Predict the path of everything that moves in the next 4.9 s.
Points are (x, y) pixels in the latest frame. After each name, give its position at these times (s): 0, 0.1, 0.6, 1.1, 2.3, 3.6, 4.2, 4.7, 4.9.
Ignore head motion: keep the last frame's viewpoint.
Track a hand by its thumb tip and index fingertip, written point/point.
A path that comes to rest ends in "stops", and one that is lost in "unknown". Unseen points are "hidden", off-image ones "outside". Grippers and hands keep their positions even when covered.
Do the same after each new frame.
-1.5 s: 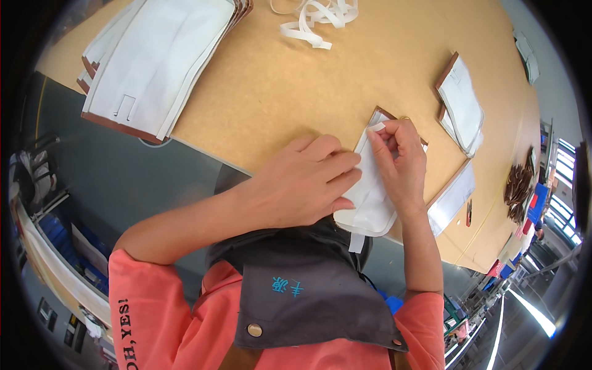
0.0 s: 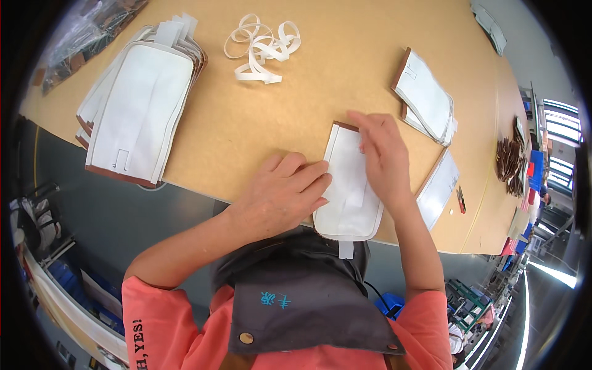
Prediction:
brown leather panel with white backing and metal ring: (352, 183) (351, 184) (354, 186) (411, 240) (414, 217) (371, 244) (366, 251) (345, 227) (357, 177)
left hand: (317, 202)/(326, 181) (318, 202)/(327, 181) (288, 200)/(310, 184) (358, 233)/(389, 206) (361, 228)/(363, 205) (334, 268)/(347, 249) (363, 280)/(370, 268) (327, 218)/(353, 190) (300, 179)/(328, 158)
right hand: (359, 141)/(351, 123) (354, 159)/(339, 134) (338, 235)/(343, 210) (428, 251)/(433, 244) (424, 234)/(423, 205) (393, 237)/(390, 211) (382, 232)/(372, 199) (382, 211)/(367, 186) (405, 174)/(387, 150)

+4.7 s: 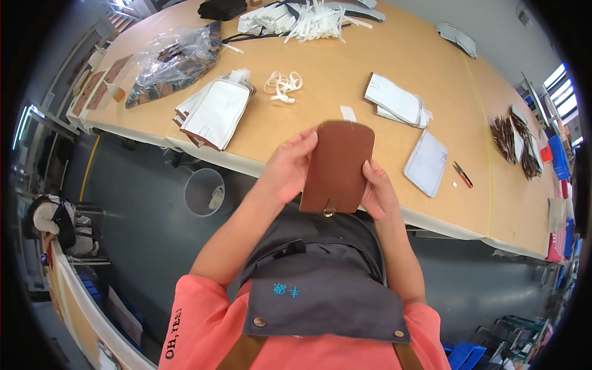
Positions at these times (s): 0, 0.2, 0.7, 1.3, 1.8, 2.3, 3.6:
brown leather panel with white backing and metal ring: (337, 167) (338, 136) (327, 125) (231, 85) (201, 107) (217, 117) (199, 108)
stack of white-backed leather panels: (216, 112) (216, 112) (216, 112) (216, 112) (222, 118) (228, 123) (210, 116)
left hand: (310, 133)/(326, 127) (298, 126)/(316, 123) (296, 142)/(303, 132) (197, 97)/(225, 89) (190, 99)/(197, 85) (210, 109)/(204, 99) (193, 103)/(192, 111)
right hand: (366, 160)/(353, 149) (372, 132)/(359, 124) (353, 122)/(343, 109) (240, 95)/(239, 77) (266, 106)/(260, 112) (227, 125)/(231, 134) (225, 118)/(230, 112)

